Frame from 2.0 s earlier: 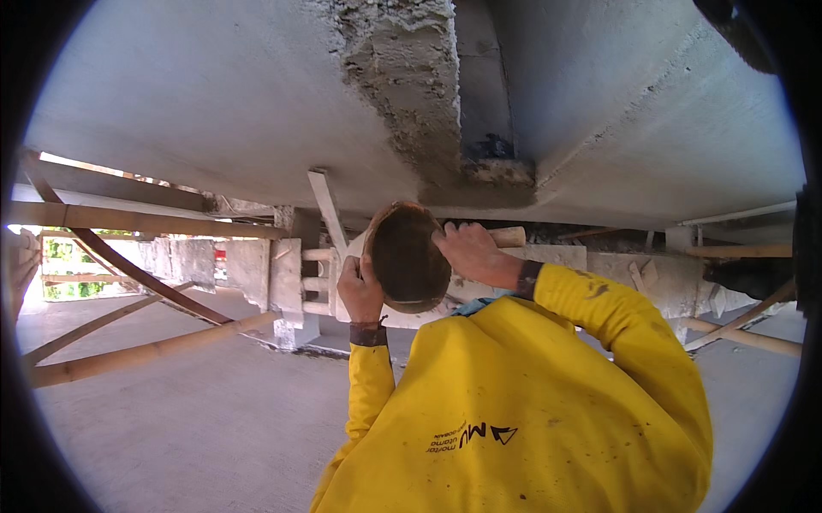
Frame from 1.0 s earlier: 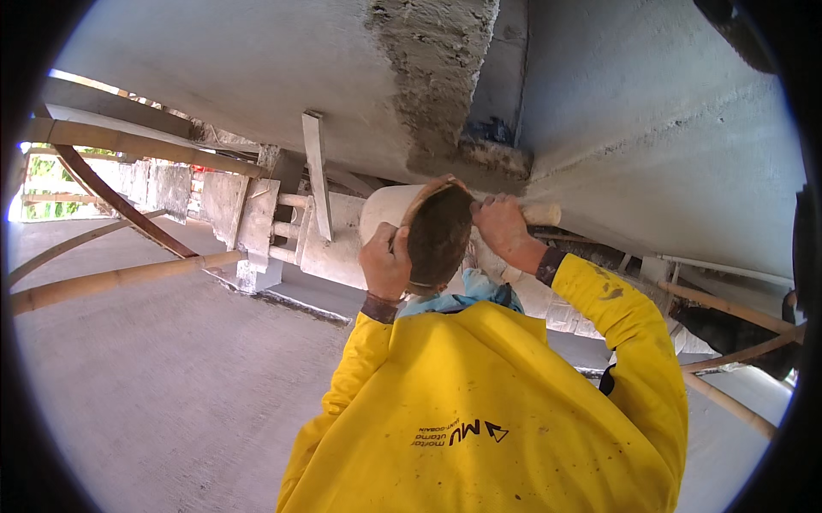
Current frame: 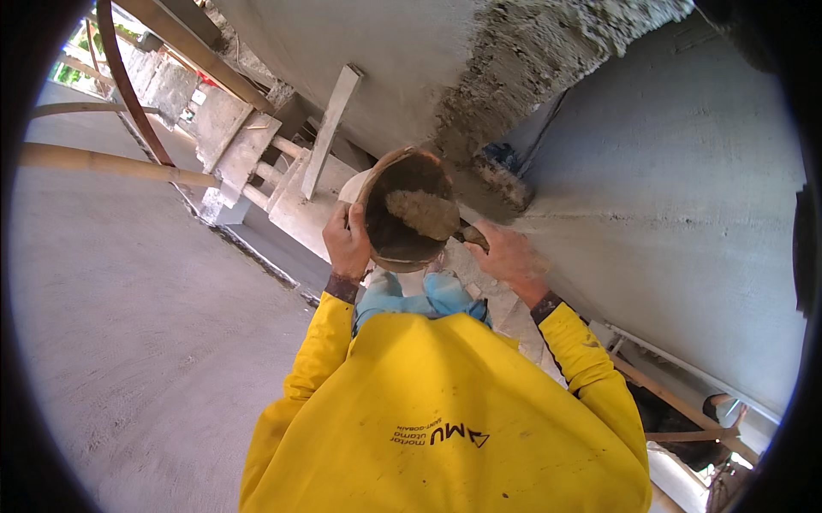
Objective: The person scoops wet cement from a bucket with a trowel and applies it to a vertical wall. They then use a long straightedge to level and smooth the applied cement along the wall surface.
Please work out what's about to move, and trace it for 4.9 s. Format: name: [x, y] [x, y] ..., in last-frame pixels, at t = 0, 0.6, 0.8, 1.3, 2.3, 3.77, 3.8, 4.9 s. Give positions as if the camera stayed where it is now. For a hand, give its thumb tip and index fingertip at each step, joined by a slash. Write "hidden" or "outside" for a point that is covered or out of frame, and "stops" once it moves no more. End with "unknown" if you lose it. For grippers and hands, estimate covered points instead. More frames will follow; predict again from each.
round cement bucket: [403, 209] [346, 221] [345, 221] [357, 207] [363, 218] [352, 230] [352, 225] [354, 224]
wooden-handled trowel: [465, 232] [418, 234] [434, 224] [454, 192] [467, 167] [391, 233] [388, 229] [367, 228]
long flat straightedge: [330, 131] [330, 131] [330, 131] [330, 131] [330, 131] [330, 131] [330, 131] [288, 149]
left hand: [357, 203]/[356, 216] [323, 233]/[328, 241] [322, 233]/[327, 241] [329, 222]/[336, 224] [331, 226]/[333, 226] [327, 253]/[333, 255] [328, 249]/[333, 252] [298, 152]/[284, 150]
right hand: [468, 248]/[478, 227] [425, 243]/[426, 230] [442, 218]/[444, 225] [459, 195]/[462, 190] [461, 177]/[471, 167] [398, 244]/[397, 231] [393, 242]/[391, 229] [444, 224]/[441, 222]

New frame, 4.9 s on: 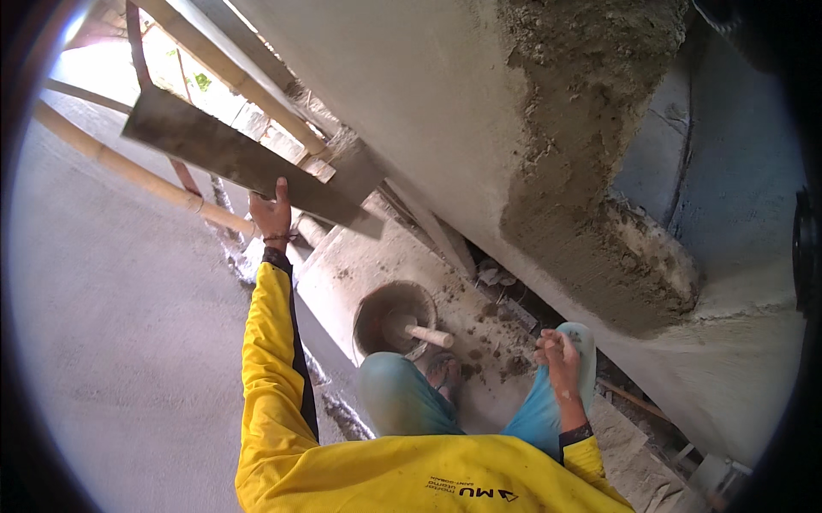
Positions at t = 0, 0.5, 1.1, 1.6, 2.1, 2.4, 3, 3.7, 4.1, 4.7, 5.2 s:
long flat straightedge: [257, 167] [394, 222] [599, 295] [614, 284] [650, 271] [630, 254] [623, 245] [622, 233] [668, 213] [659, 220] [642, 216]
left hand: [282, 179]/[266, 175] [299, 176]/[300, 176] [538, 240]/[538, 244] [518, 218]/[523, 228] [563, 219]/[561, 228] [533, 202]/[534, 213] [520, 185]/[519, 199] [521, 183]/[522, 195] [574, 165]/[560, 178] [561, 166]/[547, 178] [544, 159]/[531, 177]
right hand: [546, 339]/[541, 333] [520, 319]/[495, 314] [671, 357]/[660, 361] [703, 351]/[699, 357] [761, 366]/[761, 371] [751, 346]/[742, 356] [750, 342]/[742, 349] [746, 331]/[750, 336] unknown

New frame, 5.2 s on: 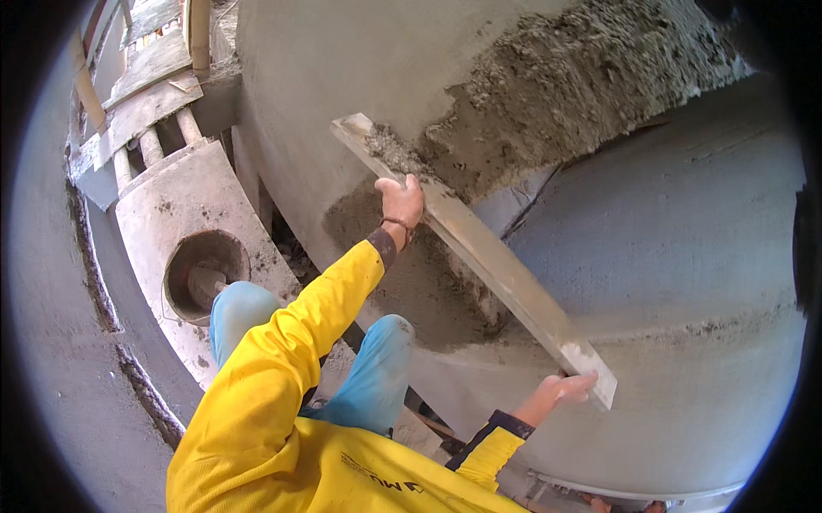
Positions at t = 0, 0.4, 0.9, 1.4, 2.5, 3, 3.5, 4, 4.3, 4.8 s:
long flat straightedge: [480, 250] [533, 252] [548, 243] [525, 249] [480, 309] [316, 227] [453, 318] [580, 260] [732, 236] hidden
left hand: [418, 174]/[396, 183] [481, 191]/[431, 189] [485, 172]/[438, 171] [460, 170]/[436, 175] [375, 246]/[361, 250] [231, 275]/[252, 250] [253, 246]/[274, 228] [613, 275]/[633, 265] [751, 213]/[762, 214] unknown
right hand: [596, 373]/[593, 375] [630, 388]/[633, 397] [638, 383]/[644, 401] [613, 379]/[626, 395] [664, 406]/[669, 378] [316, 263]/[403, 166] [643, 394]/[661, 343] [646, 461]/[645, 443] [690, 447]/[679, 475] unknown

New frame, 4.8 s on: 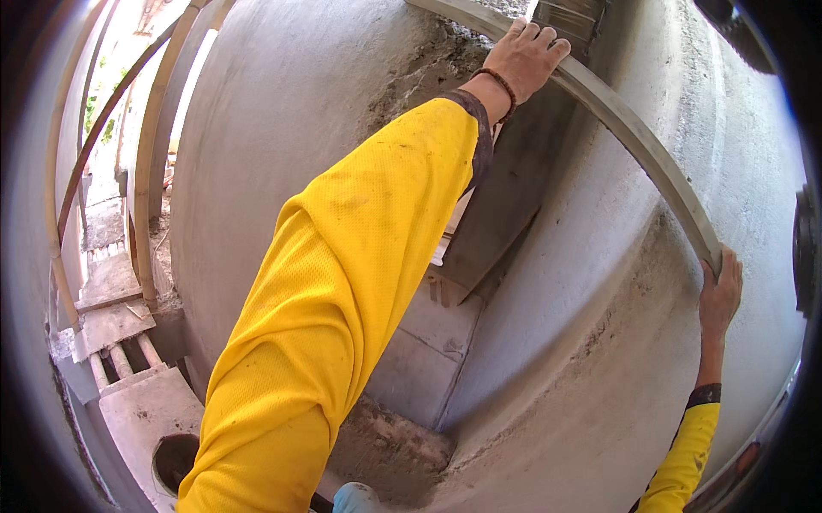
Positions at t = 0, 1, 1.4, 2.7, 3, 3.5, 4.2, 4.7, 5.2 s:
long flat straightedge: [606, 105] [548, 163] [523, 139] [458, 212] [432, 286] [436, 270] [452, 328] [480, 295] [427, 310]
left hand: [546, 62]/[562, 49] [509, 138]/[524, 129] [468, 93]/[486, 81] [397, 145]/[418, 133] [407, 266]/[425, 264] [383, 224]/[409, 216] [381, 258]/[400, 251] [388, 215]/[412, 206] [389, 287]/[411, 285]
right hand: [709, 268]/[722, 250] [657, 342]/[676, 330] [635, 313]/[651, 299] [545, 369]/[559, 357] [542, 441]/[552, 430] [528, 424]/[540, 410] [540, 443]/[546, 428] [556, 414]/[562, 396] [548, 441]/[554, 427]

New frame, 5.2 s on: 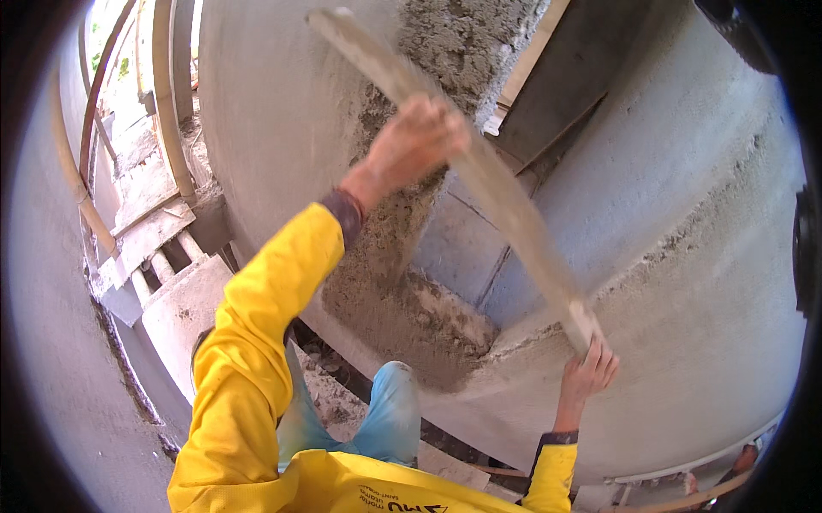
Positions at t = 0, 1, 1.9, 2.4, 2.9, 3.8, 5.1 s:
long flat straightedge: [478, 167] [441, 226] [434, 232] [416, 289] [470, 201] [428, 271] [457, 234]
left hand: [433, 137]/[460, 135] [395, 191]/[415, 183] [398, 215]/[422, 203] [383, 276]/[392, 266] [416, 191]/[430, 180] [394, 263]/[407, 253] [476, 270]/[507, 253]
right hand: [588, 346]/[598, 332] [563, 361]/[568, 348] [567, 361]/[571, 349] [555, 376]/[549, 362] [608, 349]/[615, 333] [581, 375]/[579, 357] [567, 352]/[599, 337]

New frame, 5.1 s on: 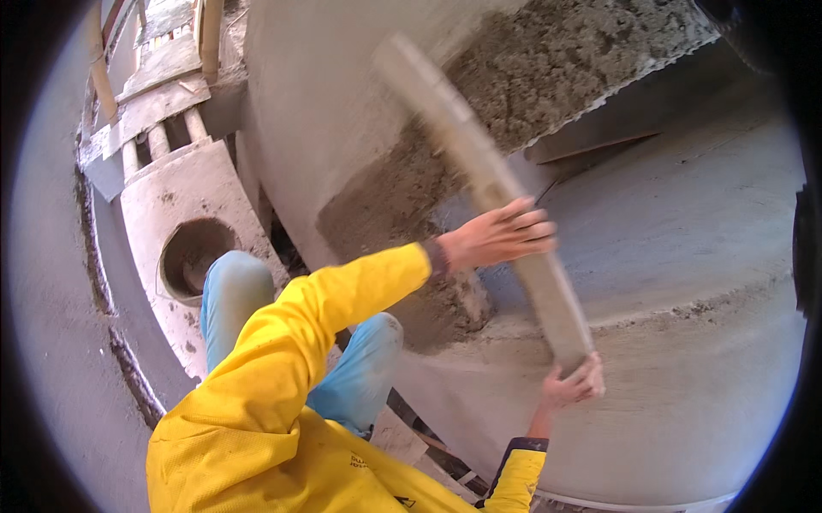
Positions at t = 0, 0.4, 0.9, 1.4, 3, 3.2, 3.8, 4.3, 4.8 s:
long flat straightedge: [503, 199] [484, 204] [440, 241] [462, 207] [720, 252] [592, 217] [457, 245] [491, 268] [423, 270]
left hand: [510, 243]/[551, 241] [495, 250]/[531, 249] [450, 278]/[478, 275] [474, 252]/[511, 250] [671, 163]/[721, 169] [565, 202]/[615, 202] [460, 264]/[481, 257] [474, 261]/[500, 252] [422, 288]/[448, 281]
right hand: [560, 357]/[596, 356] [541, 363]/[574, 356] [502, 370]/[525, 360] [511, 353]/[545, 350] [696, 347]/[723, 342] [611, 345]/[641, 338] [528, 365]/[549, 352] [548, 362]/[571, 353] [481, 374]/[502, 358]

